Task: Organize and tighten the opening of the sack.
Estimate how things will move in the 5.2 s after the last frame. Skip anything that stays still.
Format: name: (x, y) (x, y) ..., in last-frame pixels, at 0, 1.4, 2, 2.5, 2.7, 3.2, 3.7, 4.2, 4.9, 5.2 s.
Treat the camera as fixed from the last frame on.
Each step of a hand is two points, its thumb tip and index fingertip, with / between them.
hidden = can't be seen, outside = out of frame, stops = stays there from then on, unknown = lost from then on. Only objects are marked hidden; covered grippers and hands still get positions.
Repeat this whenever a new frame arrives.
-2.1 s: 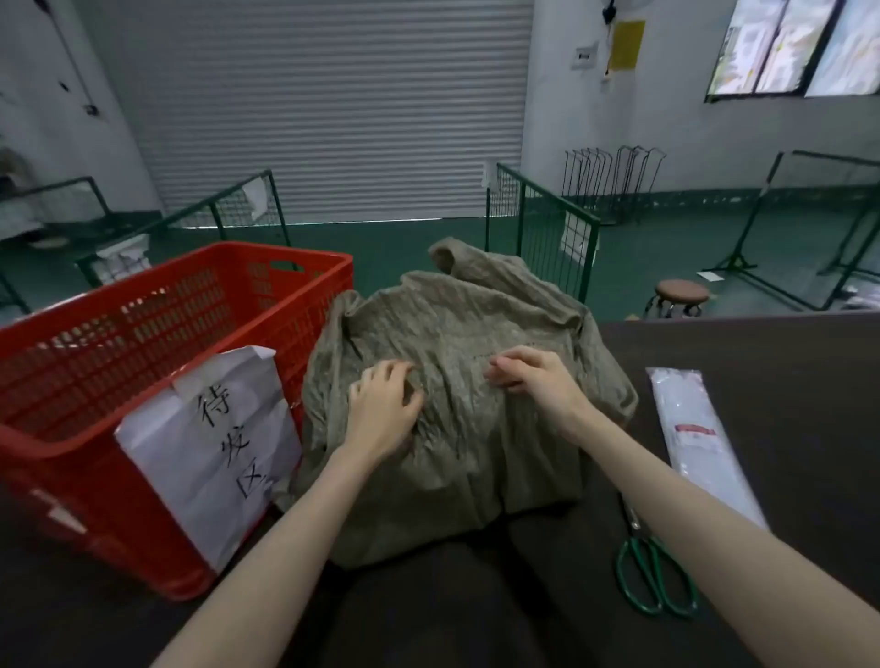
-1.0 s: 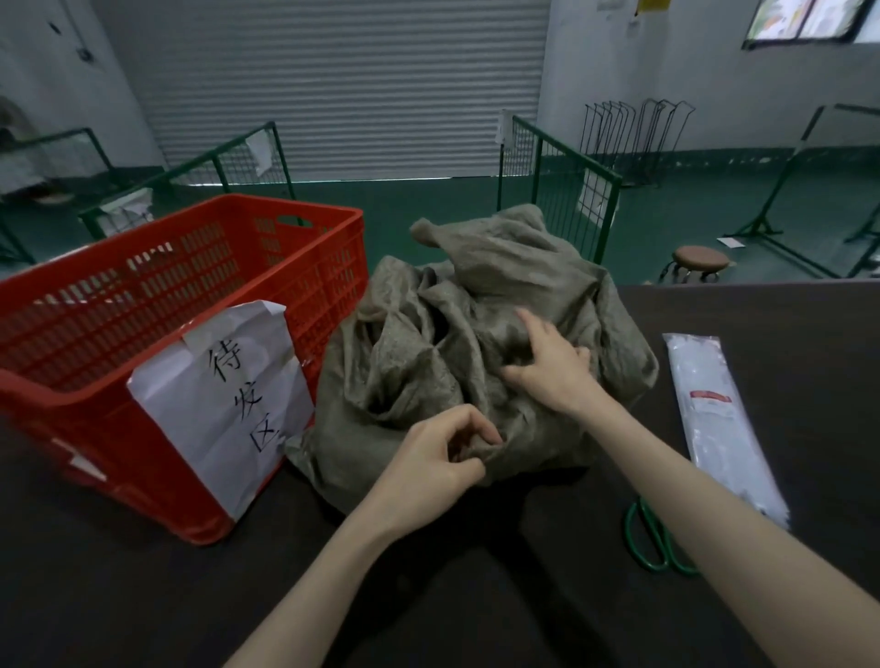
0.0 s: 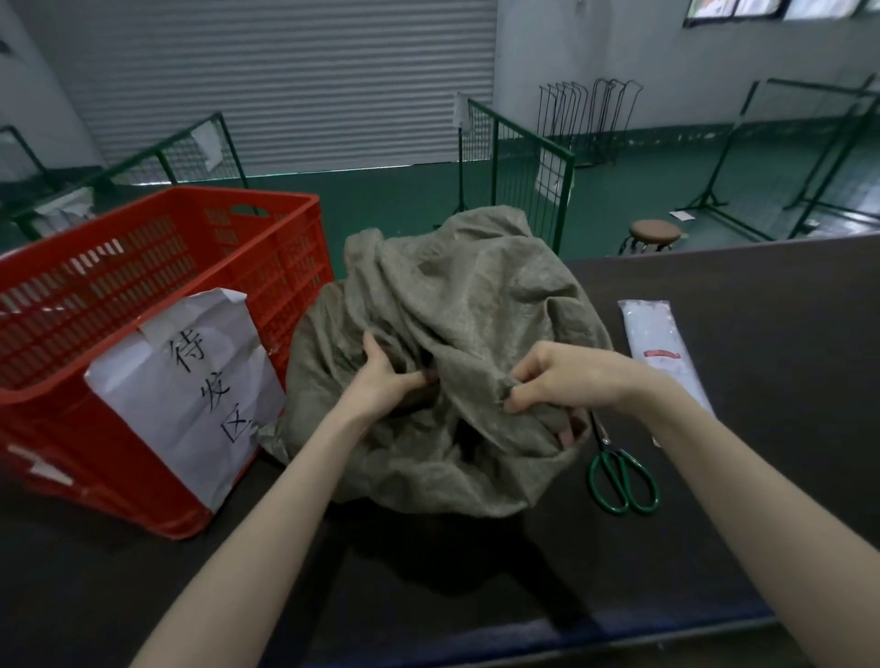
gray-green woven sack: (443, 365) (476, 422) (467, 411) (465, 415) (456, 418) (462, 419) (459, 417) (460, 409) (458, 409) (466, 412)
left hand: (441, 370)/(376, 336) (472, 376)/(396, 314) (505, 488)/(543, 463) (455, 477)/(472, 472) (403, 471)/(370, 456) (434, 485)/(438, 483) (428, 524)/(453, 496) (443, 418)/(469, 424) (450, 425)/(494, 439) (437, 423)/(474, 452)
right hand: (502, 407)/(514, 421) (553, 434)/(541, 453) (527, 346)/(524, 342) (540, 486)/(518, 391) (555, 490)/(519, 402) (565, 510)/(501, 440) (435, 499)/(449, 442) (431, 526)/(436, 486) (484, 476)/(479, 429) (458, 503)/(429, 469)

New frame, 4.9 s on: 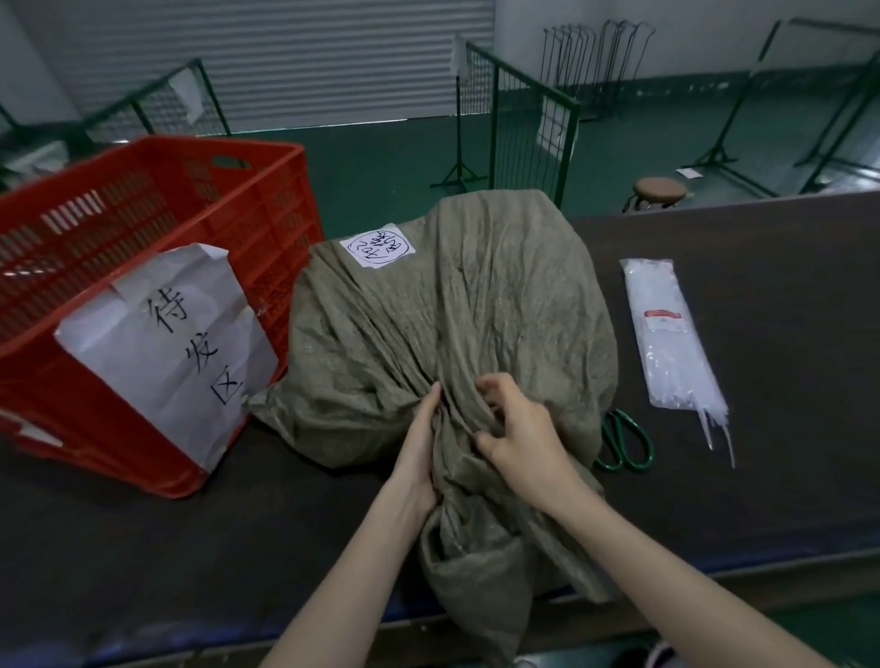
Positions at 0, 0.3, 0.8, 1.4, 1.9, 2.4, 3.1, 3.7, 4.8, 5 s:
left hand: (443, 386)/(488, 399) (429, 383)/(468, 412) (462, 419)/(471, 421) (480, 426)/(484, 439) (480, 456)/(489, 463) (499, 442)/(506, 448) (491, 396)/(506, 409) (506, 406)/(518, 414) (505, 416)/(511, 419) (508, 411)/(515, 421)
right hand: (477, 435)/(472, 389) (450, 462)/(421, 429) (530, 395)/(522, 372) (508, 381)/(523, 315) (516, 369)/(527, 304) (532, 402)/(563, 385) (500, 443)/(479, 412) (536, 425)/(539, 407) (537, 414)/(560, 385) (530, 424)/(535, 401)

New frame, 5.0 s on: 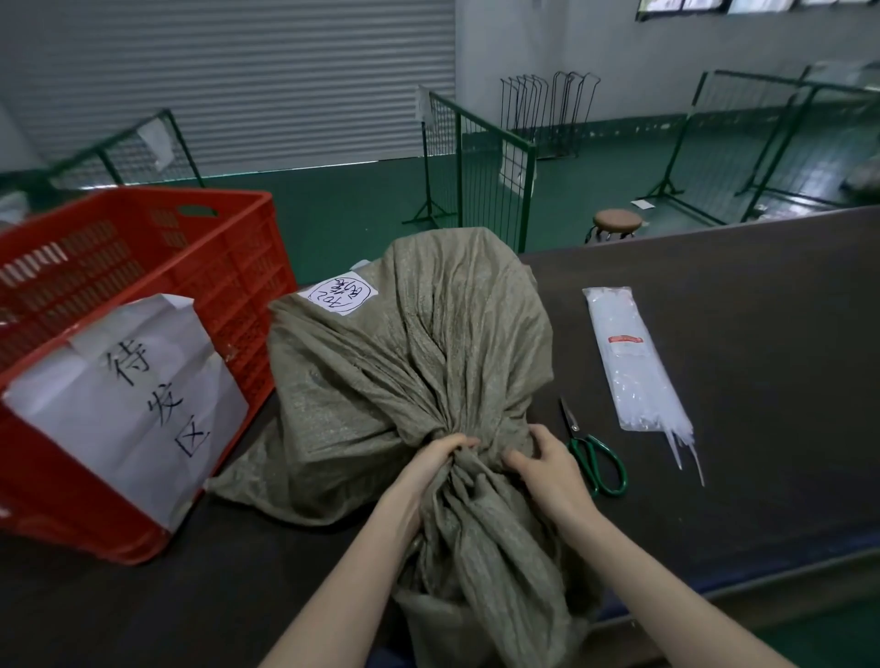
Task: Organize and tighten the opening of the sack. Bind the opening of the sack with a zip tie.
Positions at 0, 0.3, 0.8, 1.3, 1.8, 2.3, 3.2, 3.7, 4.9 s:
white zip tie: hidden hidden hidden hidden hidden hidden (677, 445) (676, 447) (619, 417)
left hand: (481, 446)/(490, 455) (486, 419)/(493, 436) (477, 441)/(480, 443) (471, 432)/(459, 424) (480, 460)/(482, 462) (473, 443)/(463, 439) (471, 438)/(439, 425) (472, 439)/(443, 427) (477, 452)/(474, 452)
right hand: (503, 458)/(507, 435) (482, 467)/(475, 429) (485, 483)/(491, 467) (522, 457)/(507, 449) (504, 440)/(472, 406) (584, 423)/(579, 414) (685, 455)/(696, 453) (677, 464)/(690, 460) (540, 400)/(524, 392)

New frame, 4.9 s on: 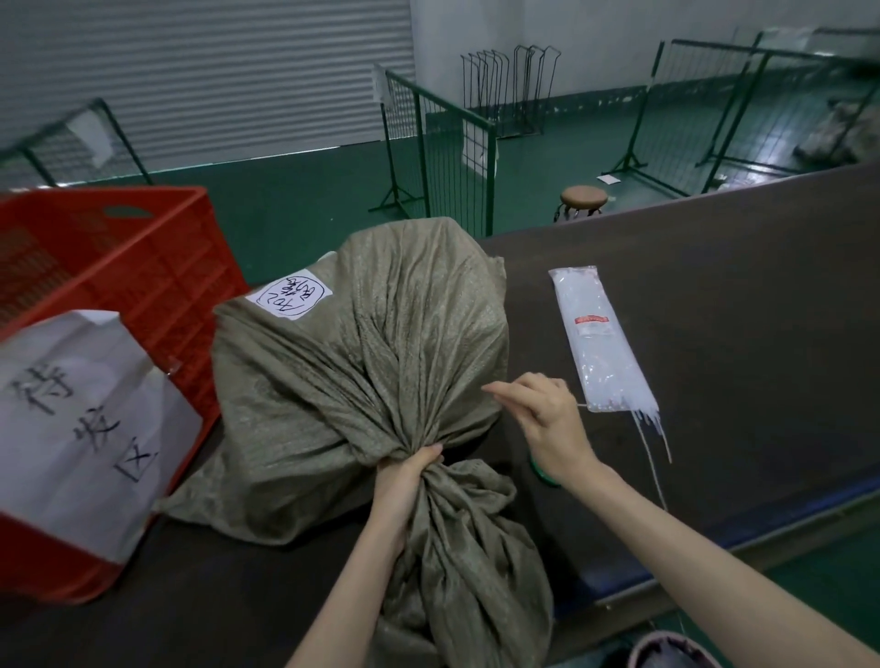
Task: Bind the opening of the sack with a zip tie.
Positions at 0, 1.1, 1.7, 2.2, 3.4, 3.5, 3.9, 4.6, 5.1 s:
gray-green woven sack: (371, 406) (372, 412) (374, 411) (376, 412) (385, 419) (385, 419) (385, 419) (384, 404) (371, 387)
white zip tie: (580, 405) (479, 449) (451, 449) (561, 470) (312, 495) (319, 487) (466, 430) (456, 351) (389, 301)
left hand: (441, 450)/(440, 449) (436, 454)/(432, 442) (435, 455)/(435, 446) (391, 443)/(365, 450) (266, 508)/(261, 504) (275, 494)/(274, 488) (311, 445)/(321, 444) (325, 365)/(331, 370) (345, 351)/(349, 360)
right hand: (500, 394)/(484, 385) (481, 444)/(483, 454) (443, 462)/(460, 474) (427, 465)/(423, 462) (466, 441)/(467, 447) (470, 430)/(477, 435) (492, 427)/(473, 426) (470, 351)/(460, 346) (383, 315)/(387, 335)

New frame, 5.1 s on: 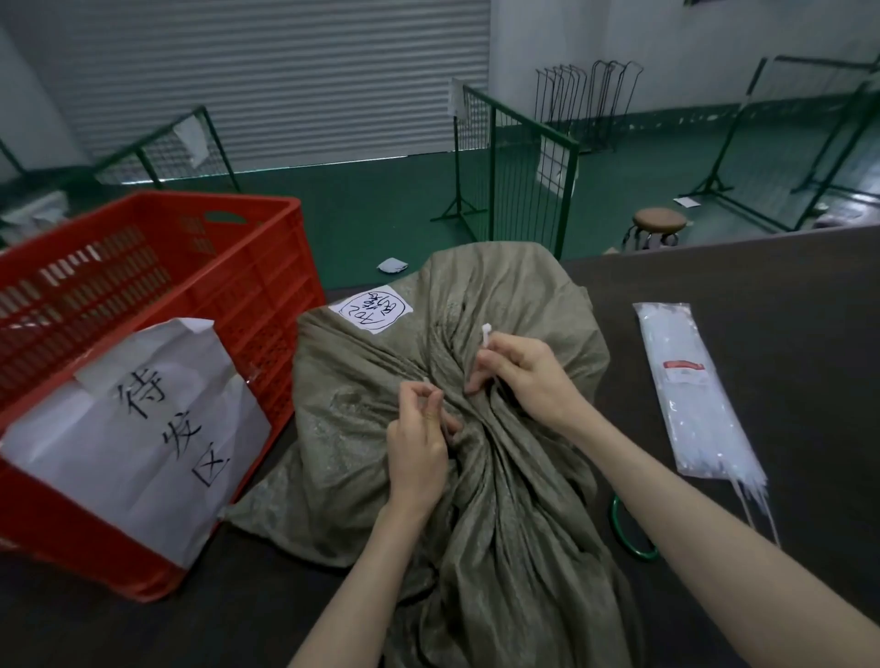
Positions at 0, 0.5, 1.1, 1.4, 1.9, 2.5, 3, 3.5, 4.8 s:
white zip tie: (485, 339) (474, 344) (463, 359) (461, 363) (454, 372) (465, 361) (466, 362) (454, 383) (473, 391)
left hand: (433, 388)/(438, 399) (446, 371)/(459, 370) (437, 385)/(440, 382) (438, 385)/(441, 383) (438, 383)/(441, 381) (443, 384)/(454, 382) (443, 385)/(454, 385) (439, 383)/(441, 382) (468, 409)/(464, 418)
right hand: (477, 353)/(478, 374) (482, 351)/(482, 368) (483, 363)/(487, 375) (483, 366)/(487, 380) (476, 370)/(479, 385) (473, 350)/(483, 379) (470, 355)/(485, 382) (453, 381)/(472, 383) (492, 325)/(498, 350)

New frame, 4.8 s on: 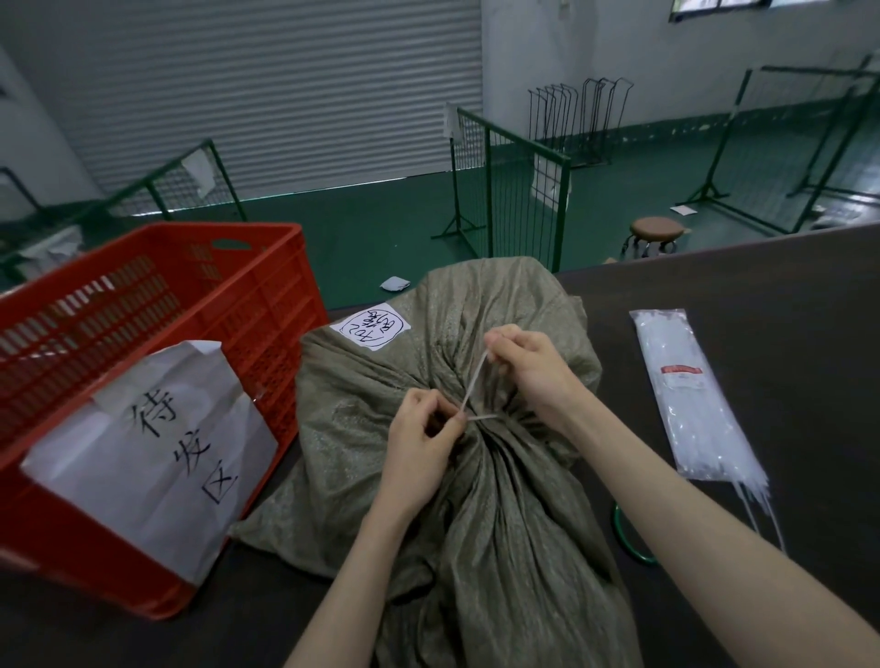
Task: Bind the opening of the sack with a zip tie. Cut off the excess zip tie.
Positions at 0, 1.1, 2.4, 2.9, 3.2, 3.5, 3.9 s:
gray-green woven sack: (451, 441) (455, 454) (457, 469) stops
white zip tie: (467, 399) (475, 414) (416, 477) stops
green-handled scissors: (631, 533) (631, 533) (631, 533) (634, 501) (635, 499) (640, 488) (626, 449)
left hand: (464, 418)/(460, 426) (483, 458)/(469, 464) (406, 469)/(435, 482) stops
right hand: (484, 336)/(490, 359) (493, 287)/(481, 302) (603, 462)/(604, 464) (646, 532)/(662, 519) (640, 534)/(666, 521) (630, 503)/(640, 507) (583, 470)/(598, 420)

